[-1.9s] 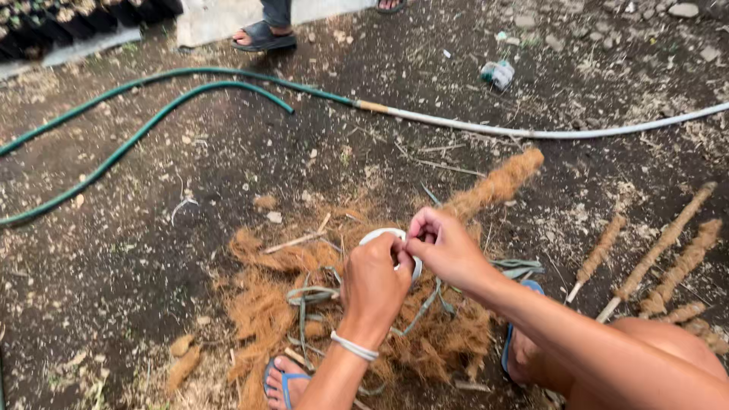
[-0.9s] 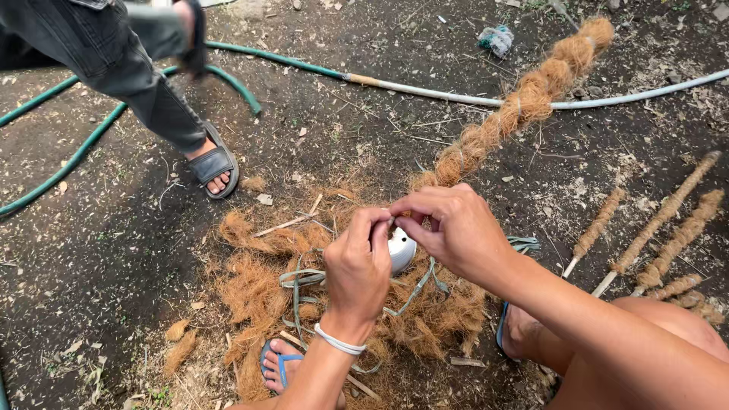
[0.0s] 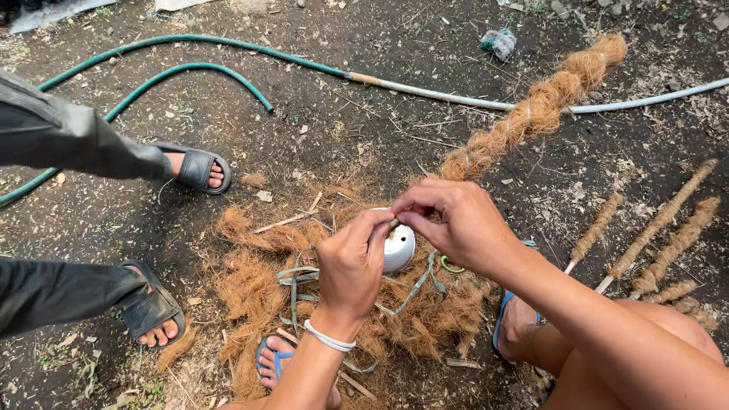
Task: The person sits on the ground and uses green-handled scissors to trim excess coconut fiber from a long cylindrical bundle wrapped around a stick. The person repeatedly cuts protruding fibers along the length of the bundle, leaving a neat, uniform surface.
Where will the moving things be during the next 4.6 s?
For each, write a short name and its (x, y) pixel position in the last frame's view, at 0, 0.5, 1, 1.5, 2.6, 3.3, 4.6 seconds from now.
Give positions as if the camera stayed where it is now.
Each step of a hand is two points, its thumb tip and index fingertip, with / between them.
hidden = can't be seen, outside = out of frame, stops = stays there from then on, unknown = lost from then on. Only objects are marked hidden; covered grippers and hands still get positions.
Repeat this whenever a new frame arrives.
long thick coconut-fiber-wrapped stick: (509, 130) (497, 117) (490, 123) (490, 125) (423, 104) (446, 120) (368, 100)
left hand: (387, 221)/(389, 212) (385, 218)/(387, 200) (380, 216)/(383, 205) (377, 217)/(381, 207) (364, 213)/(368, 207) (382, 222)/(390, 240) (347, 206)/(360, 217)
right hand: (400, 217)/(395, 209) (399, 221)/(402, 213) (397, 226)/(395, 210) (390, 220)/(391, 214) (401, 222)/(396, 218) (424, 178)/(421, 180) (430, 182)/(432, 182)

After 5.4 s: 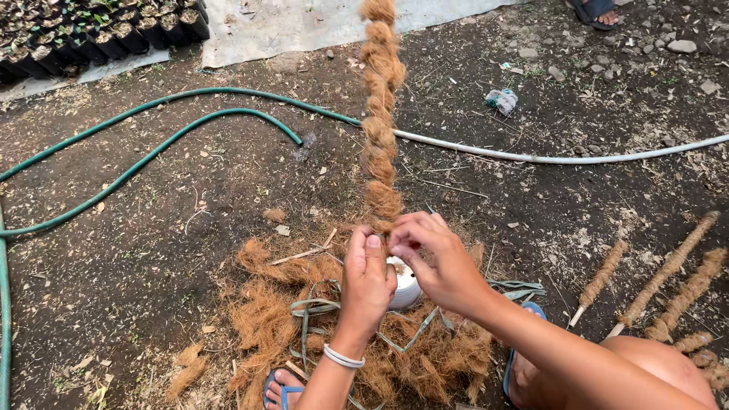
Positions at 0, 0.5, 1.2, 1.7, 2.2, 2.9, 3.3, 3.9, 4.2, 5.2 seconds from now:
long thick coconut-fiber-wrapped stick: (379, 137) (384, 149) (382, 116) (383, 157) (413, 154) (434, 159) (437, 146) (452, 134) (447, 126) (427, 143)
left hand: (375, 233)/(387, 232) (382, 239)/(386, 235) (397, 238)/(382, 225) (388, 234)/(384, 223) (397, 247)/(394, 234) (404, 255)/(411, 254) (405, 248)/(416, 245) (418, 245)/(429, 255) (416, 247)/(426, 252) (385, 250)/(394, 255)
right hand: (396, 250)/(398, 243) (397, 239)/(399, 241) (403, 232)/(402, 236) (398, 260)/(397, 238) (414, 231)/(415, 231) (422, 234)/(421, 231) (423, 235)/(418, 226) (425, 233)/(415, 224) (431, 234)/(422, 225) (433, 233)/(429, 229)

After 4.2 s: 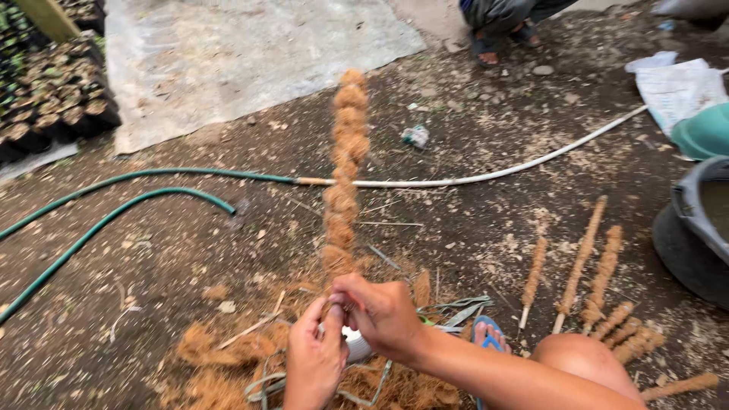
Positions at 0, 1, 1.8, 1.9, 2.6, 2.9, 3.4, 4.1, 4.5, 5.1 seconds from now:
long thick coconut-fiber-wrapped stick: (343, 191) (335, 205) (333, 202) (332, 203) (310, 215) (295, 210) (251, 210) (268, 201) (241, 208) (216, 225)
green-handled scissors: (420, 337) (420, 337) (420, 337) (420, 337) (420, 337) (420, 337) (420, 337) (409, 339) (467, 338) (419, 264)
left hand: (340, 308)/(351, 311) (321, 314)/(331, 316) (336, 301)/(342, 327) (337, 301)/(343, 324) (313, 299)/(331, 309) (301, 302)/(326, 308) (281, 295)/(295, 303) (293, 291)/(288, 293) (254, 290)/(286, 306) (237, 300)/(274, 295)
right hand: (347, 295)/(336, 289) (347, 294)/(343, 291) (353, 280)/(352, 283) (353, 282)/(351, 285) (389, 241)/(387, 248) (394, 241)/(392, 247) (372, 240)/(369, 245) (403, 321)/(408, 327) (456, 345)/(462, 352) (409, 310)/(432, 284)

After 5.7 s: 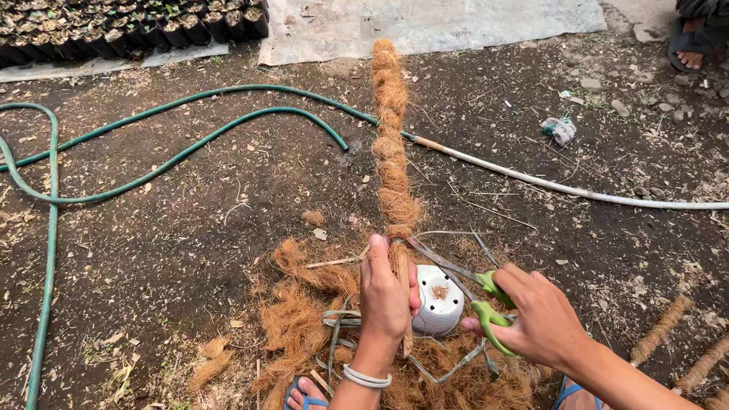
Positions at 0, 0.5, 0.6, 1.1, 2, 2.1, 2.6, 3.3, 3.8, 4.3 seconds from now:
long thick coconut-fiber-wrapped stick: (391, 154) (391, 158) (392, 155) (506, 160) (607, 189) (602, 196) (502, 154) (520, 161) (539, 189) (509, 159)
green-handled scissors: (473, 290) (475, 290) (478, 291) (578, 242) (613, 240) (611, 239) (481, 333) (483, 325) (487, 322) (492, 335)
left hand: (369, 235)/(403, 257) (375, 236)/(408, 279) (376, 237)/(408, 280) (467, 285)/(463, 282) (468, 286)/(467, 286) (473, 293)/(469, 280) (405, 245)/(403, 246) (418, 252)/(410, 261) (427, 254)/(420, 265) (398, 241)/(392, 252)
right hand: (461, 327)/(496, 298) (471, 323)/(503, 302) (474, 320)/(496, 309) (525, 267)/(516, 264) (506, 255)/(530, 270) (508, 255)/(524, 266) (500, 358)/(478, 371) (496, 336)/(493, 374) (504, 340)/(484, 371) (509, 357)/(490, 376)

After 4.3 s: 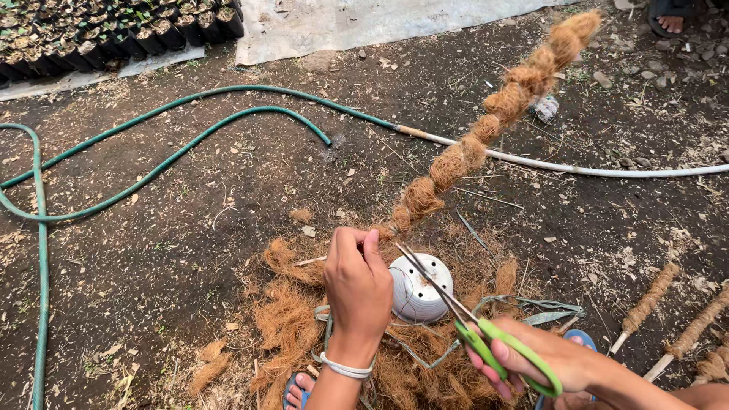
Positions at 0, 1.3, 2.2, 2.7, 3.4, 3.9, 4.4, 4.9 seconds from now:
long thick coconut-fiber-wrapped stick: (478, 139) (552, 191) (594, 178) (485, 143) (485, 164) (579, 176) (550, 160) (373, 134)
green-handled scissors: (467, 321) (571, 238) (590, 221) (451, 324) (482, 293) (583, 211) (564, 208) (457, 260)
left hand: (373, 233)/(369, 244) (423, 256)/(421, 264) (441, 268)/(448, 267) (381, 244)/(386, 238) (378, 244)/(376, 243) (456, 291)/(452, 286) (468, 290)/(472, 298) (404, 252)/(417, 248)
right hand: (494, 340)/(479, 360) (517, 246)/(517, 251) (530, 232)/(538, 242) (465, 343)/(456, 363) (486, 314)/(468, 321) (520, 224)/(542, 225) (513, 223)/(514, 227) (445, 300)/(483, 252)

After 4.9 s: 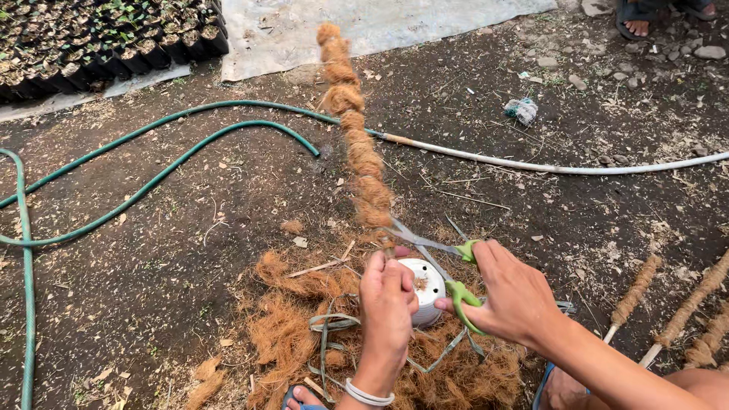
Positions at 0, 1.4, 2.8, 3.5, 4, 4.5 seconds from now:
long thick coconut-fiber-wrapped stick: (359, 146) (372, 150) (396, 150) (403, 151) (414, 150) (407, 151)
green-handled scissors: (447, 264) (458, 247) (464, 240) (460, 237) (464, 232) (468, 229)
left hand: (394, 259)/(407, 255) (395, 255)/(407, 248) (399, 253)/(417, 248) (409, 261)/(408, 248) (412, 267)/(418, 266) (402, 264)/(407, 264)
right hand: (437, 304)/(471, 255) (440, 278)/(484, 254) (458, 259)/(479, 259) (450, 264)/(483, 265) (445, 265)/(493, 235) (453, 263)/(494, 240)

